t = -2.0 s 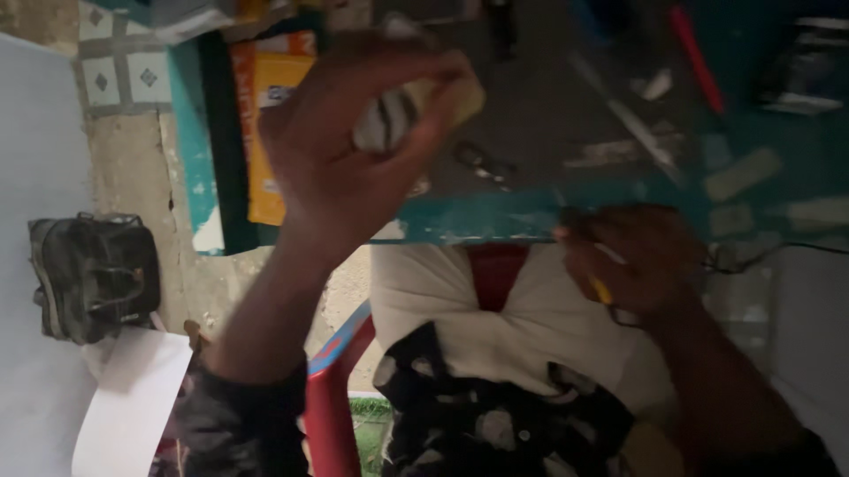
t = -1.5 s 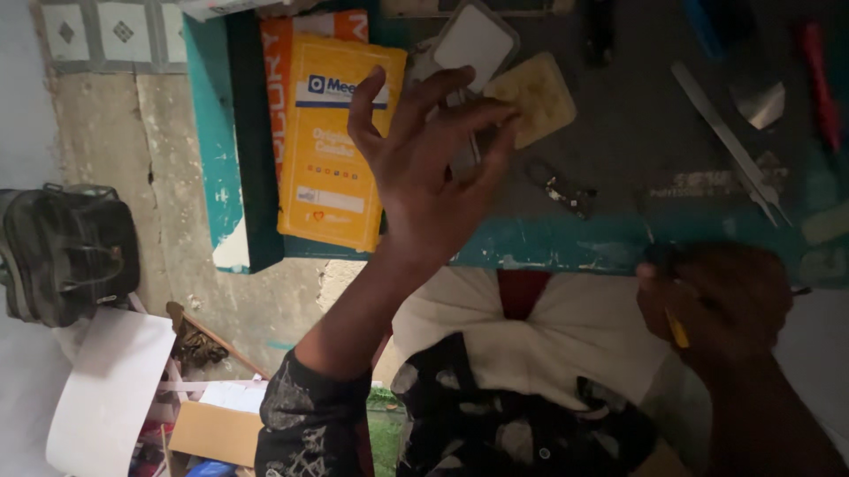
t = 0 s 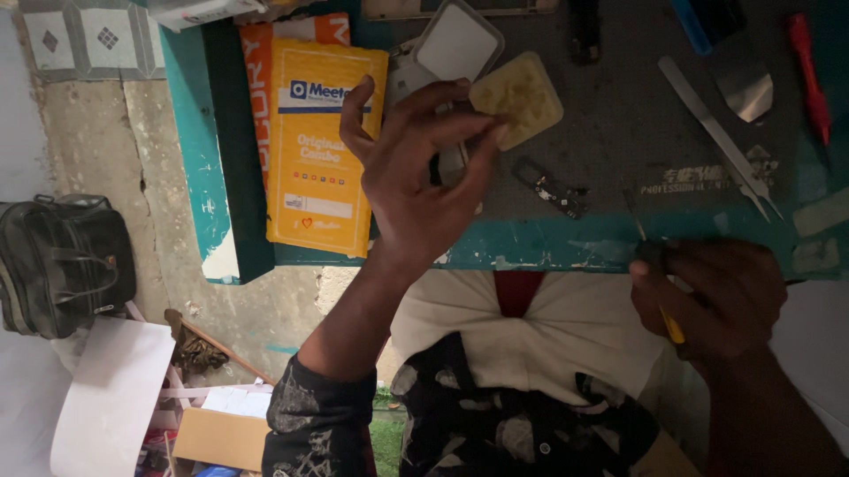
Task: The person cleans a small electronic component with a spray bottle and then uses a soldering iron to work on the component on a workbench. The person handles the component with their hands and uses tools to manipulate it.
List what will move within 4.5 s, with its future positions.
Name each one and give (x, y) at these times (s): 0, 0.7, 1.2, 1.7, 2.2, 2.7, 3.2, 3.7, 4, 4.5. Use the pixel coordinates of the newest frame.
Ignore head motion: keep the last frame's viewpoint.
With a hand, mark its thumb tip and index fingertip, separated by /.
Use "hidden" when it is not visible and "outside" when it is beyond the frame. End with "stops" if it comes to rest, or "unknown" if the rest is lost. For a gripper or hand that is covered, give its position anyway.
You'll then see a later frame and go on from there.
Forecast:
yellow-handled soldering iron: (662, 302) (661, 302) (660, 302) (660, 302) (660, 299) (684, 322) (688, 329) (694, 335) (698, 342) (703, 355)
small silver scalpel blade: hidden hidden (498, 134) (498, 137) (491, 133) (525, 177) (558, 219) stops
left hand: (494, 134)/(480, 123) (487, 128)/(469, 117) (491, 129)/(474, 115) (488, 130)/(471, 113) (479, 125)/(466, 86) (535, 240)/(529, 246) (526, 249)/(532, 253) (531, 251)/(539, 252) stops
right hand: (642, 277)/(637, 275) (639, 277)/(638, 277) (639, 278)/(638, 277) (640, 278)/(635, 276) (639, 276)/(638, 276) (652, 303)/(663, 291) (660, 324)/(676, 301) (676, 333)/(685, 311) (682, 345)/(689, 326) (693, 328)/(677, 353)

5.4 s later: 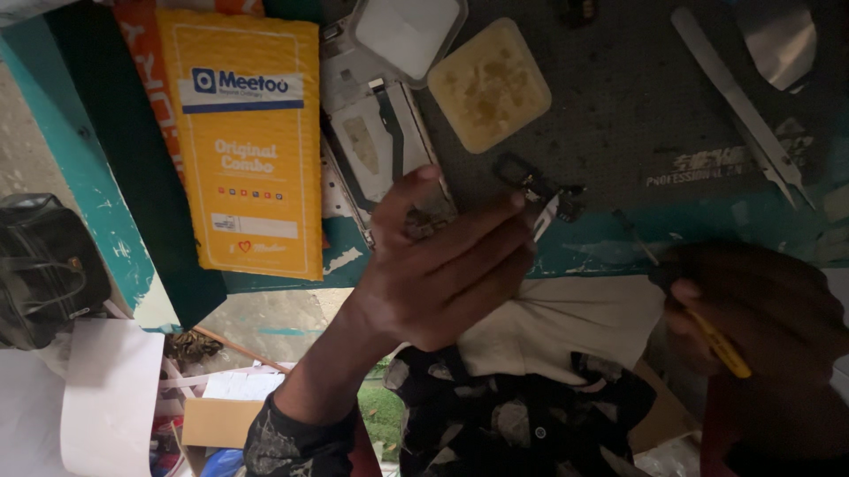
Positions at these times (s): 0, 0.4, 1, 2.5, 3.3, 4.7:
yellow-handled soldering iron: (694, 314) (694, 314) (693, 313) (685, 281) (682, 275) (708, 266)
small silver scalpel blade: (545, 217) (550, 213) (547, 210) (483, 148) hidden hidden
small black circuit board: (537, 186) (537, 186) (537, 186) (537, 186) (537, 186) (555, 171)
left hand: (519, 251)/(523, 259) (521, 244)/(528, 255) (517, 243)/(524, 253) (452, 188)/(471, 197) (461, 198)/(469, 200) (502, 195)/(511, 162)
right hand: (674, 295)/(666, 324) (673, 295)/(688, 327) (690, 324)/(680, 297) (662, 278)/(680, 252) (659, 272)/(677, 244) (668, 278)/(683, 247)

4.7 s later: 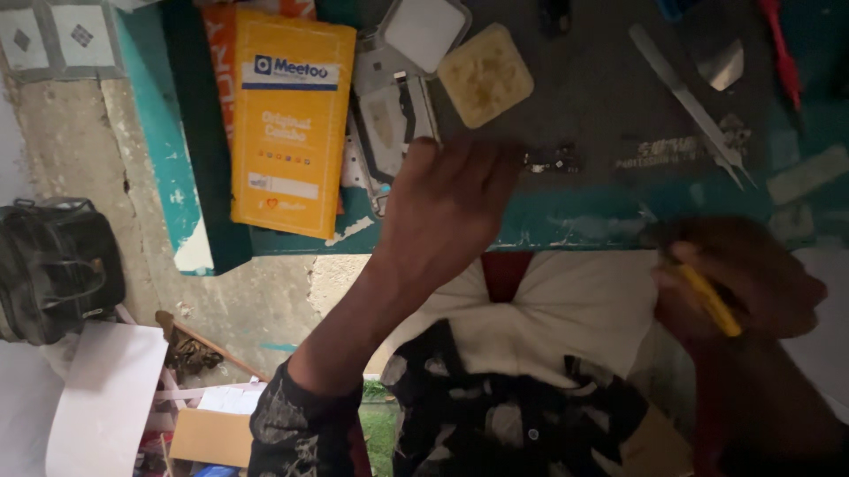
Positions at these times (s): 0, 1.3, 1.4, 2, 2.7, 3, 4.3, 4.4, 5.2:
yellow-handled soldering iron: (688, 272) (675, 293) (672, 291) (676, 294) (675, 293) (672, 292) stops
small black circuit board: (541, 160) (553, 179) (553, 179) (554, 180) (553, 180) (553, 180) (553, 182) (553, 183) hidden
left hand: (498, 186)/(505, 157) (524, 209)/(532, 170) (524, 208)/(532, 169) (525, 208)/(532, 172) (524, 208)/(532, 172) (524, 208)/(532, 172) (523, 210)/(531, 174) (523, 211)/(530, 176) (540, 177)/(568, 157)
right hand: (652, 283)/(665, 254) (637, 276)/(656, 257) (637, 273)/(656, 256) (640, 277)/(662, 260) (640, 280)/(662, 261) (634, 279)/(655, 260) (634, 279)/(658, 261) (634, 279)/(658, 260) (630, 271)/(648, 248)

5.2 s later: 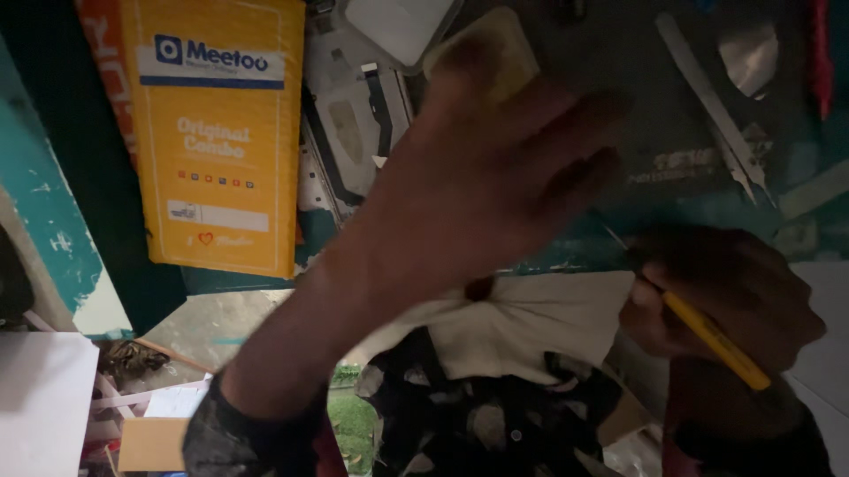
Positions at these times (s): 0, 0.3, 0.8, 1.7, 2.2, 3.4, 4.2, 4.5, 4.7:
left hand: (542, 182)/(581, 161) (536, 155)/(543, 175) (536, 156)/(540, 170) (535, 147)/(550, 153) (545, 144)/(554, 154) (559, 153)/(559, 164) (562, 143)/(574, 149) (552, 139)/(578, 136) (558, 136)/(577, 134)
right hand: (634, 283)/(655, 257) (627, 283)/(647, 263) (633, 295)/(649, 270) (634, 295)/(640, 276) (640, 295)/(666, 272) (627, 286)/(661, 258) (642, 299)/(667, 276) stops

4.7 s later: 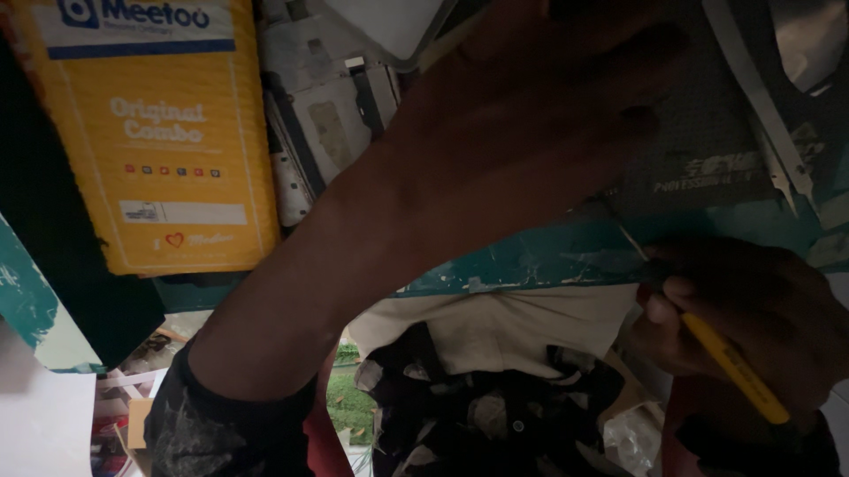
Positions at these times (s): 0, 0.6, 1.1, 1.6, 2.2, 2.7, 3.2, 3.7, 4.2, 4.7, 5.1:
yellow-handled soldering iron: (691, 322) (691, 323) (693, 322) (693, 321) (696, 321) (696, 322) (698, 322) (700, 322) (703, 324) stops
left hand: (572, 127)/(593, 125) (581, 140)/(619, 125) (584, 135)/(607, 129) (583, 125)/(614, 116) (582, 128)/(616, 114) (585, 120)/(594, 120) (591, 125)/(606, 121) (594, 115)/(613, 105) (599, 120)/(605, 120) (590, 121)/(610, 108) (584, 114)/(602, 113)
right hand: (648, 304)/(680, 277) (648, 302)/(678, 280) (658, 294)/(676, 277) (654, 296)/(675, 277) (654, 290)/(687, 275) (658, 296)/(687, 276) (663, 308)/(676, 271) (661, 309)/(671, 274) (665, 310)/(689, 284) stops

